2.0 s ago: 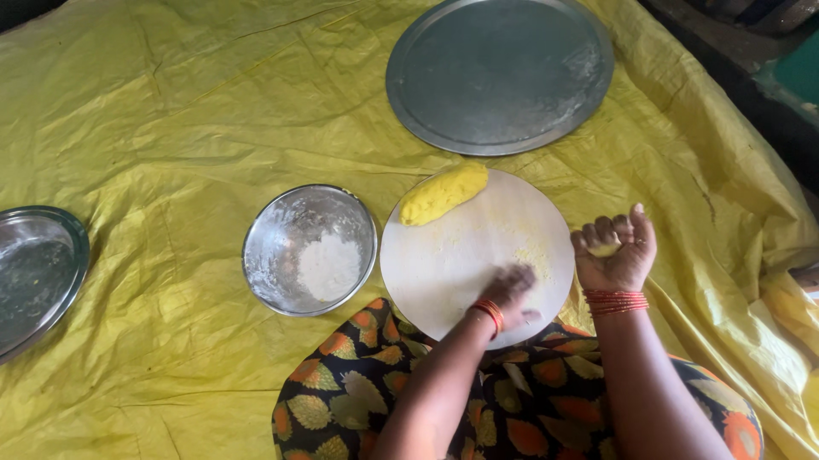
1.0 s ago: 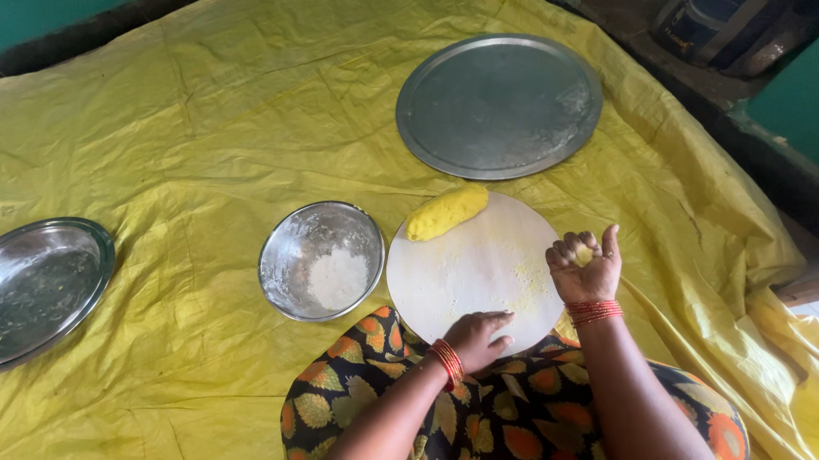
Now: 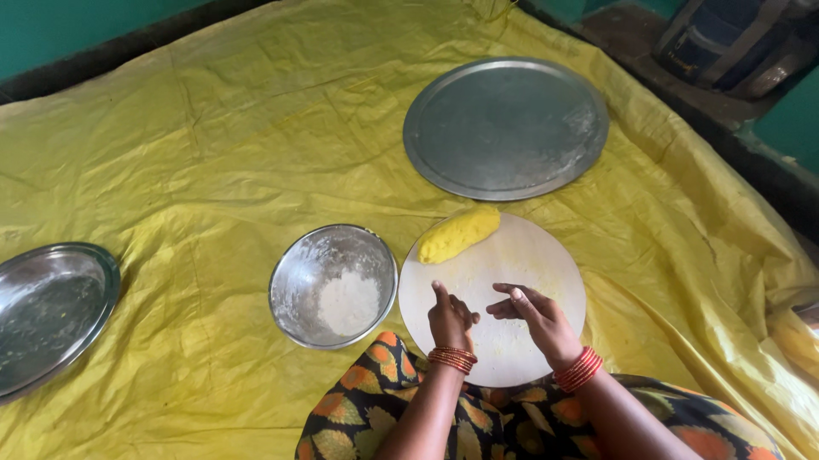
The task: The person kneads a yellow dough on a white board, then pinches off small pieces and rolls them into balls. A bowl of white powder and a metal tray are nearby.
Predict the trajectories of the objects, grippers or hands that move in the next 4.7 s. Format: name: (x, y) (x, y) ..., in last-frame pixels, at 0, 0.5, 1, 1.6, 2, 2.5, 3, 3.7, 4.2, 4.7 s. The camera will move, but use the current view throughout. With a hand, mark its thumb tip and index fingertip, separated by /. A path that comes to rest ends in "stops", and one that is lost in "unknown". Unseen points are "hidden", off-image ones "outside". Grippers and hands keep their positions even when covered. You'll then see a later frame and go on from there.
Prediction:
small piece of yellow dough: hidden hidden hidden hidden (478, 326) (482, 321) (487, 316) (517, 282) (528, 290) (530, 294)
left hand: (437, 283)/(456, 311) (500, 311)/(498, 280) (452, 303)/(457, 266) (410, 300)/(414, 274) (429, 300)/(436, 270) (488, 314)/(490, 278) (460, 279)/(440, 251) (453, 282)/(450, 263) (464, 283)/(463, 269) (464, 284)/(469, 269)
right hand: (515, 291)/(496, 287) (537, 287)/(519, 260) (504, 355)/(500, 300) (462, 349)/(457, 314) (485, 314)/(472, 303) (528, 286)/(494, 267) (506, 320)/(482, 304) (524, 276)/(517, 255) (533, 282)/(527, 279) (552, 282)/(538, 291)

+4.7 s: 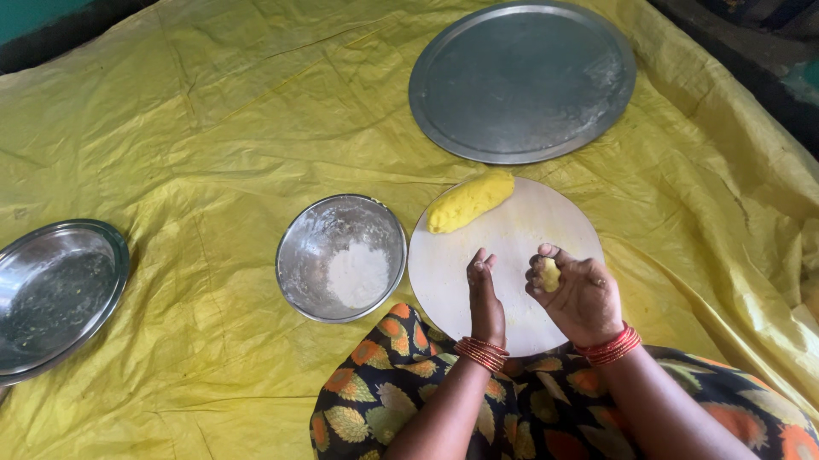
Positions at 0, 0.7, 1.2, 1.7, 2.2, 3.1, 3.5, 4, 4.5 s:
small piece of yellow dough: (549, 275) (532, 263) (559, 282) (554, 277) (540, 272) (525, 280) (538, 275) (493, 276) (494, 280)
left hand: (477, 264)/(482, 247) (483, 263)/(488, 249) (482, 265)/(487, 249) (481, 265)/(486, 251) (482, 265)/(489, 249) (481, 266)/(490, 251) (479, 267)/(488, 253) (471, 260)/(489, 249) (477, 255)/(493, 283)
right hand: (573, 262)/(558, 272) (557, 270)/(536, 243) (578, 248)/(557, 267) (588, 242)/(562, 266) (539, 272)/(531, 261) (536, 267)/(520, 265) (530, 276)/(524, 268) (521, 313)/(537, 235) (569, 263)/(570, 231)

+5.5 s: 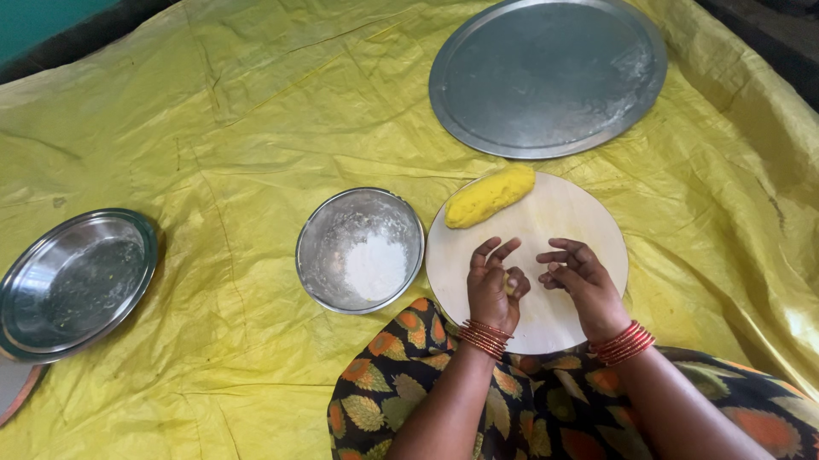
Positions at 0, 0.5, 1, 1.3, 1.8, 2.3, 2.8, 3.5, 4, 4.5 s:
small piece of yellow dough: (509, 284) (523, 294) (542, 309) (511, 319) (506, 318) (513, 280) (539, 278) (538, 276) (534, 272) (504, 256)
left hand: (505, 268)/(498, 241) (536, 277)/(533, 239) (547, 326)/(510, 248) (467, 275)/(484, 234) (471, 283)/(468, 238) (480, 245)/(498, 242) (522, 272)/(521, 264) (535, 287)/(532, 268) (524, 279)/(526, 266) (498, 272)/(497, 249)
right hand: (557, 268)/(550, 245) (555, 274)/(551, 236) (574, 284)/(532, 236) (541, 315)/(505, 269) (515, 323)/(502, 269) (519, 298)/(528, 257) (533, 291)/(534, 267) (544, 285)/(542, 269) (552, 271)/(538, 270) (592, 251)/(581, 237)

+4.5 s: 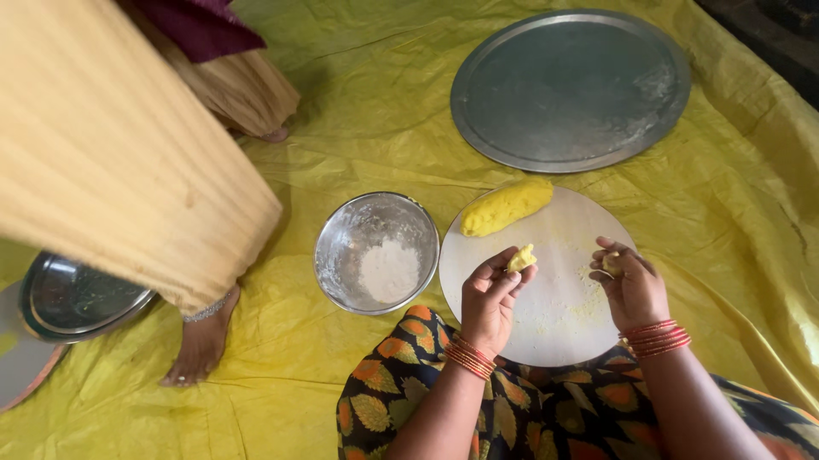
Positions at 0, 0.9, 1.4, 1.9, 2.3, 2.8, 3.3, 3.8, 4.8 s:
small piece of yellow dough: (522, 258) (533, 266) (551, 272) (562, 274) (551, 275) (524, 263) (522, 271) (546, 273) (530, 267)
left hand: (515, 273)/(516, 251) (537, 272)/(533, 260) (561, 287)/(540, 253) (560, 293)/(543, 262) (565, 296)/(543, 263) (534, 271)/(523, 248) (534, 271)/(536, 266) (542, 281)/(550, 265) (540, 270)/(549, 270)
right hand: (612, 257)/(601, 243) (574, 259)/(559, 247) (554, 286)/(550, 263) (570, 263)/(563, 267) (554, 261)/(553, 260) (548, 270)/(533, 270) (560, 266)/(548, 261) (542, 292)/(540, 259) (545, 307)/(531, 252)

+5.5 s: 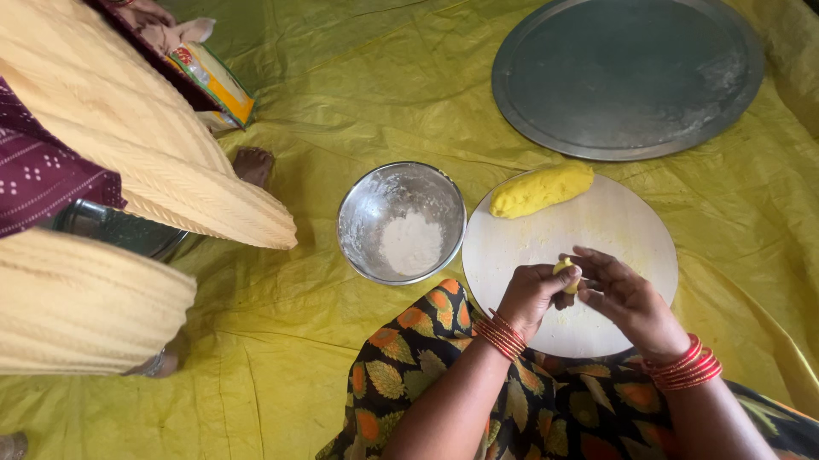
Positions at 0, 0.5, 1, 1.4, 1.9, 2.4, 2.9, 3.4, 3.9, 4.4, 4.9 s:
small piece of yellow dough: (566, 275) (579, 272) (680, 248) (736, 265) (748, 314) (715, 295) (639, 269) (616, 235) (587, 248) (560, 262) (532, 276)
left hand: (575, 271)/(576, 288) (561, 262)/(588, 298) (561, 368)/(550, 370) (552, 372)/(545, 371) (559, 377)/(551, 378) (571, 396)/(562, 397) (569, 380)/(561, 383) (581, 305)/(561, 303) (565, 221)/(541, 205) (619, 299)/(598, 247) (501, 223)/(479, 207)
right hand: (584, 294)/(577, 251) (583, 283)/(574, 263) (691, 255)/(678, 241) (752, 273)/(724, 256) (768, 325)/(740, 306) (704, 299)/(711, 288) (662, 272)/(648, 264) (617, 232)/(610, 230) (581, 256)/(552, 234) (674, 232)/(628, 205) (528, 290)/(524, 258)

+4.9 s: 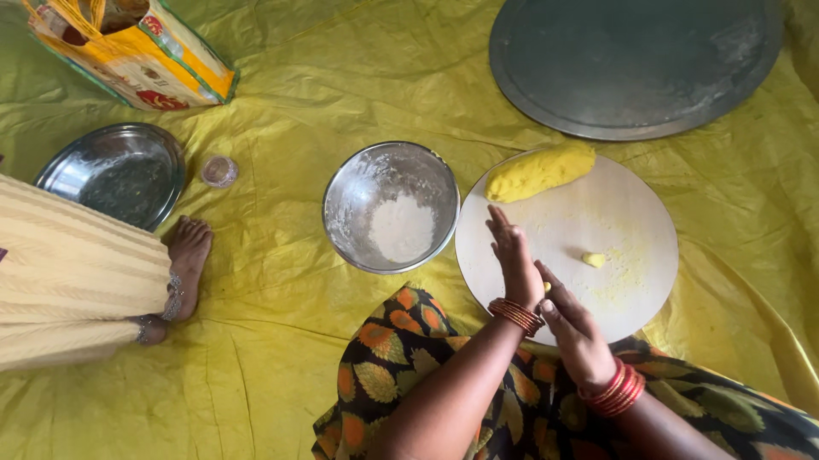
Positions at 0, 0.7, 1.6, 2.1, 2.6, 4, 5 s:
small piece of yellow dough: (546, 286) (596, 258) (587, 267) (593, 263) (594, 260) (631, 258) (619, 263)
left hand: (515, 228)/(491, 206) (589, 276)/(585, 243) (581, 274)/(582, 244) (590, 268)/(587, 255) (577, 260)/(587, 280) (582, 268)/(580, 277) (580, 267)/(582, 275)
right hand: (542, 305)/(538, 266) (611, 268)/(610, 248) (602, 278)/(601, 260) (606, 272)/(599, 256) (598, 273)/(582, 252) (633, 257)/(617, 248) (631, 263)/(611, 255)

